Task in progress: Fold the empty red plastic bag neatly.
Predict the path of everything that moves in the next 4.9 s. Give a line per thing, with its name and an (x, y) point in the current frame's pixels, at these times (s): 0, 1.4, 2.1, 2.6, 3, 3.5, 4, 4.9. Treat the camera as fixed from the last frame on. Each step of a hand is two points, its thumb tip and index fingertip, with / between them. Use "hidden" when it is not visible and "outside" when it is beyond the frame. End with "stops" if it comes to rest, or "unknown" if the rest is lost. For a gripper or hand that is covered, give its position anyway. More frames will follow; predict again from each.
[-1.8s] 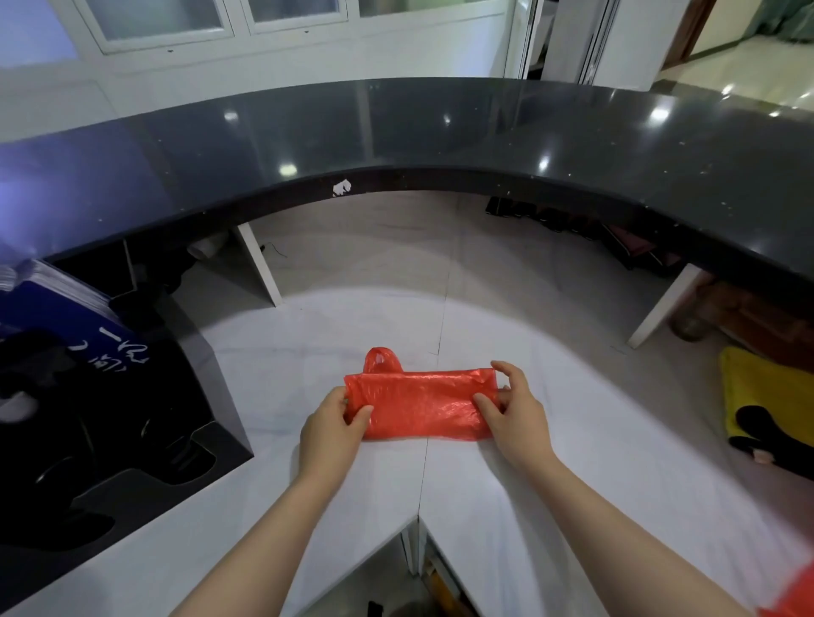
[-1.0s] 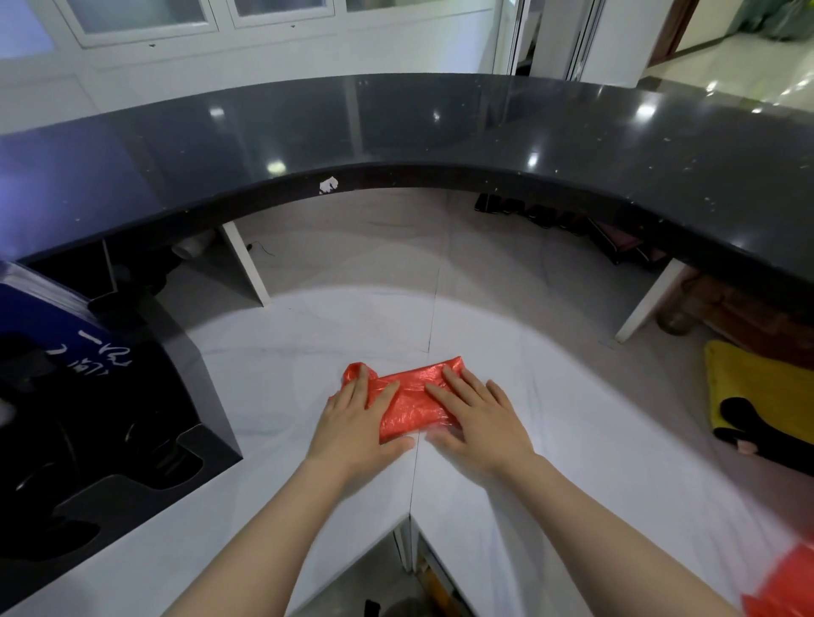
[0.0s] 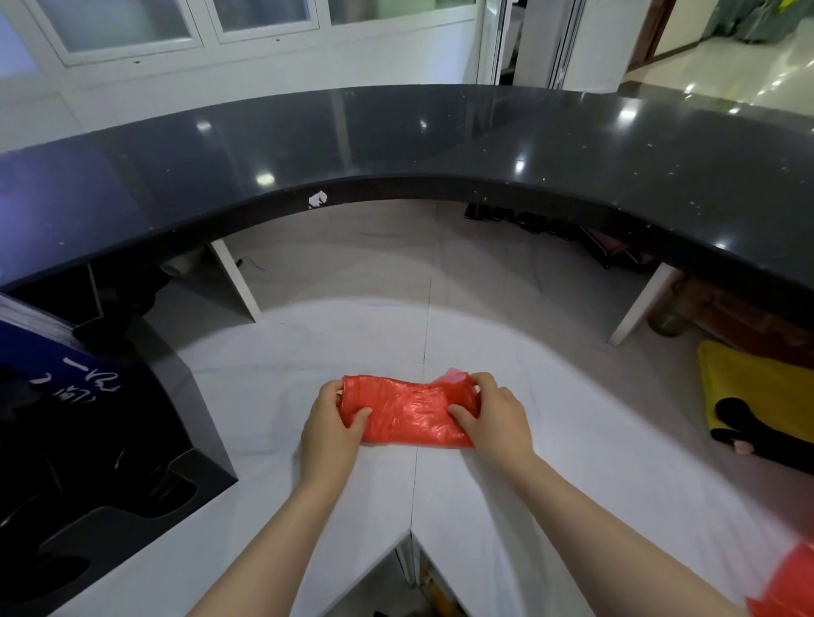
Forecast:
rolled red plastic bag: (410, 411) (410, 380) stops
large red plastic bag with handles: (790, 586) (790, 586) outside outside outside outside outside outside
left hand: (367, 407)/(348, 383) outside outside outside outside outside outside outside
right hand: (452, 405)/(469, 382) outside outside outside unknown

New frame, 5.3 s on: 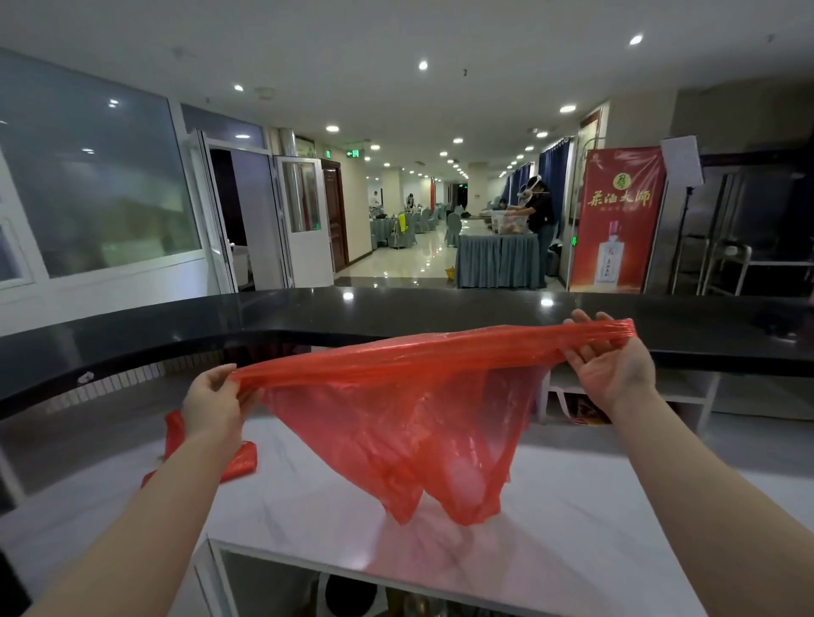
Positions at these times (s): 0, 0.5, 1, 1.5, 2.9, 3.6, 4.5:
large red plastic bag with handles: (420, 413) (424, 450) (429, 494) (435, 494) (468, 487) (475, 421) (400, 315)
left hand: (234, 378)/(236, 368) (256, 469)/(272, 451) (329, 522)/(328, 491) (463, 551)/(450, 498) (404, 420)/(410, 421) (404, 377)/(412, 398) (339, 243)/(346, 251)
right hand: (618, 325)/(594, 313) (598, 403)/(583, 398) (621, 490)/(609, 494) (633, 510)/(619, 522) (451, 382)/(443, 391) (466, 322)/(458, 319) (495, 259)/(500, 267)

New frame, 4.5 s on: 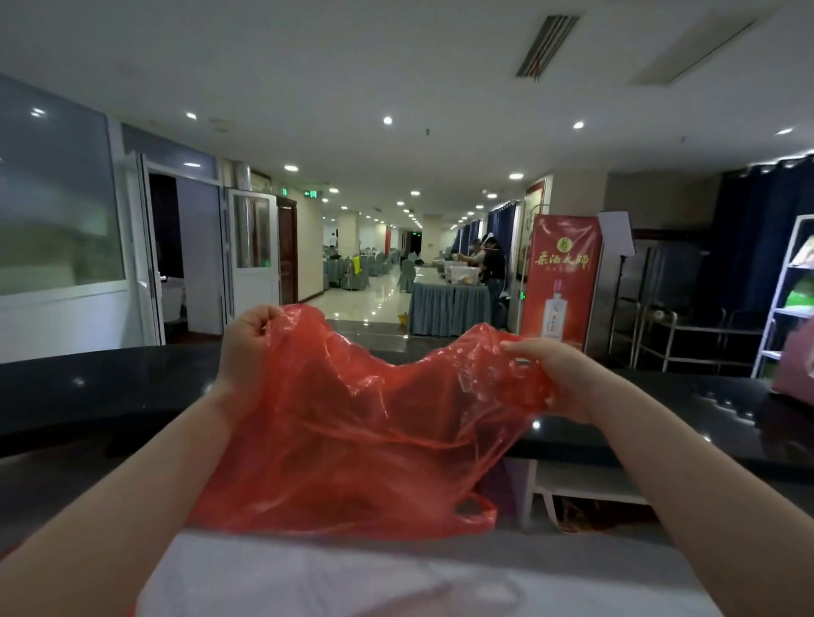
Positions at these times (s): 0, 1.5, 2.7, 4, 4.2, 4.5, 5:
large red plastic bag with handles: (369, 433) (335, 543) (343, 604) outside outside outside outside
left hand: (287, 318)/(295, 331) (160, 594)/(193, 500) outside outside outside outside outside
right hand: (496, 352)/(499, 359) (508, 495)/(511, 505) outside outside outside outside outside

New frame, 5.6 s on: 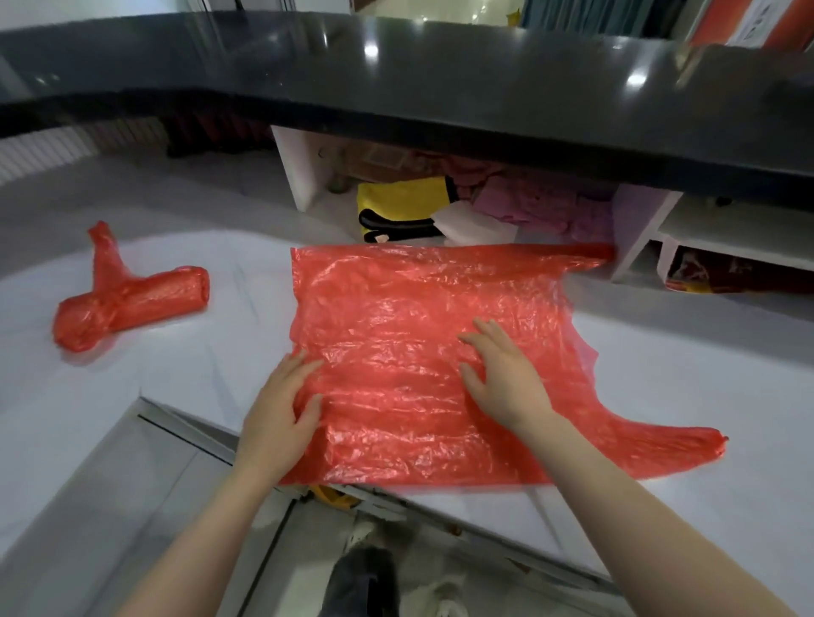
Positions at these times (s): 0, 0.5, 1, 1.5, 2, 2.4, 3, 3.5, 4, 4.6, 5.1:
large red plastic bag with handles: (435, 366) (427, 367) (426, 359) (427, 351) (405, 354) (398, 362) (382, 359) (399, 366) (389, 366) (397, 380) (407, 396)
left hand: (319, 388)/(321, 352) (338, 342)/(336, 303) (348, 330)/(333, 289) (368, 265)/(357, 230) (351, 279)/(343, 245) (351, 286)/(341, 249) (351, 285)/(340, 249) (354, 284)/(347, 250) (343, 247)/(333, 211) (349, 431)/(340, 371) (346, 503)/(332, 410)
right hand: (464, 361)/(459, 330) (449, 343)/(479, 306) (454, 340)/(485, 311) (551, 282)/(533, 250) (554, 289)/(540, 278) (550, 304)/(542, 272) (415, 294)/(428, 265) (521, 291)/(557, 277) (501, 313)/(530, 282) (478, 475)/(485, 416) (497, 580)/(501, 495)

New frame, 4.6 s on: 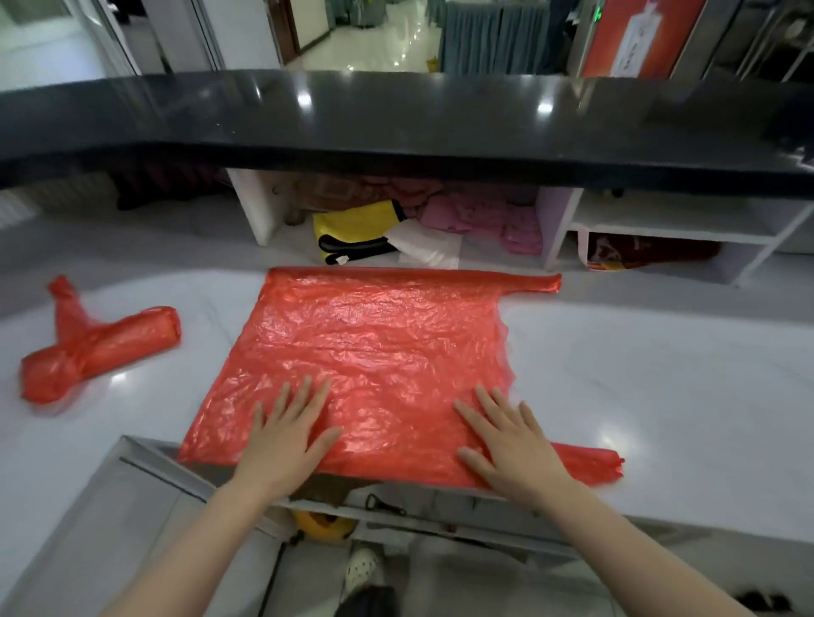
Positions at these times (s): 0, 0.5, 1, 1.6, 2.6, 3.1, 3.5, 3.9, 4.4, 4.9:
large red plastic bag with handles: (375, 374) (386, 385) (387, 394) (408, 371) (365, 379) (352, 373) (345, 365) (346, 363) (345, 360) (349, 356)
left hand: (338, 425)/(322, 376) (344, 490)/(320, 410) (269, 508)/(275, 435) (246, 435)/(247, 421) (154, 398)/(174, 405) (139, 400)/(163, 408) (128, 378)/(173, 387) (202, 406)/(205, 407) (206, 396)/(193, 398) (206, 380)/(179, 388)
right hand: (459, 446)/(458, 395) (489, 534)/(481, 461) (505, 495)/(497, 483) (493, 475)/(485, 409) (636, 360)/(601, 357) (466, 377)/(473, 349) (459, 353)/(466, 351) (449, 344)/(468, 342) (460, 334)/(470, 344) (469, 328)/(476, 336)

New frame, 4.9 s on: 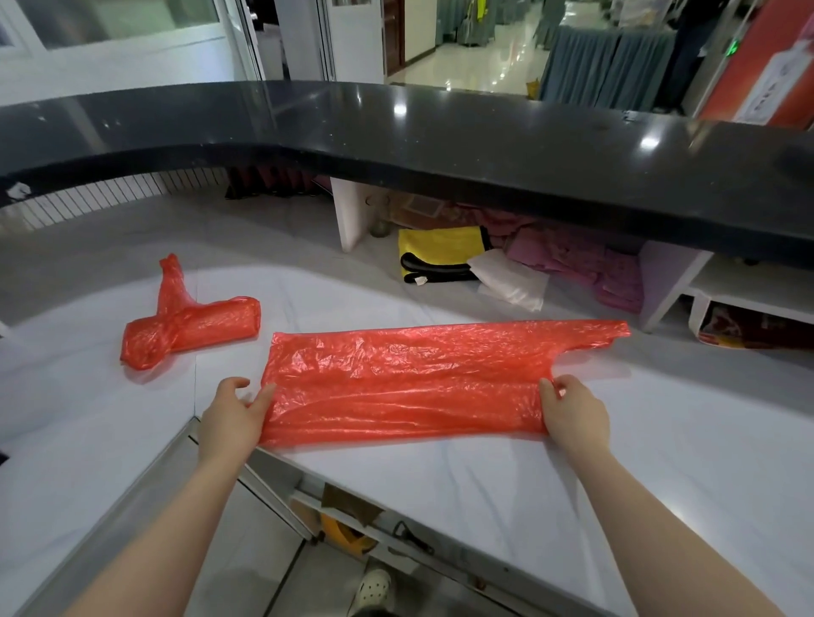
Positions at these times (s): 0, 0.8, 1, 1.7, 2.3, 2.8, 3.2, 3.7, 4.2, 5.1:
large red plastic bag with handles: (413, 384) (419, 374) (417, 375) (417, 371) (418, 356) (434, 362) (443, 362) (443, 362) (449, 359) (500, 449)
left hand: (274, 380)/(249, 381) (341, 402)/(310, 365) (343, 403)/(311, 366) (354, 398)/(319, 356) (397, 340)/(381, 297) (398, 340)/(382, 308) (404, 339)/(386, 304) (408, 350)/(386, 316) (402, 350)/(383, 310) (418, 489)/(382, 429)
right hand: (545, 381)/(550, 390) (548, 417)/(556, 390) (559, 406)/(568, 394) (441, 380)/(437, 346) (415, 346)/(420, 315) (507, 333)/(522, 312) (544, 328)/(565, 312) (484, 362)/(506, 327) (438, 392)/(458, 355) (513, 566)/(534, 498)

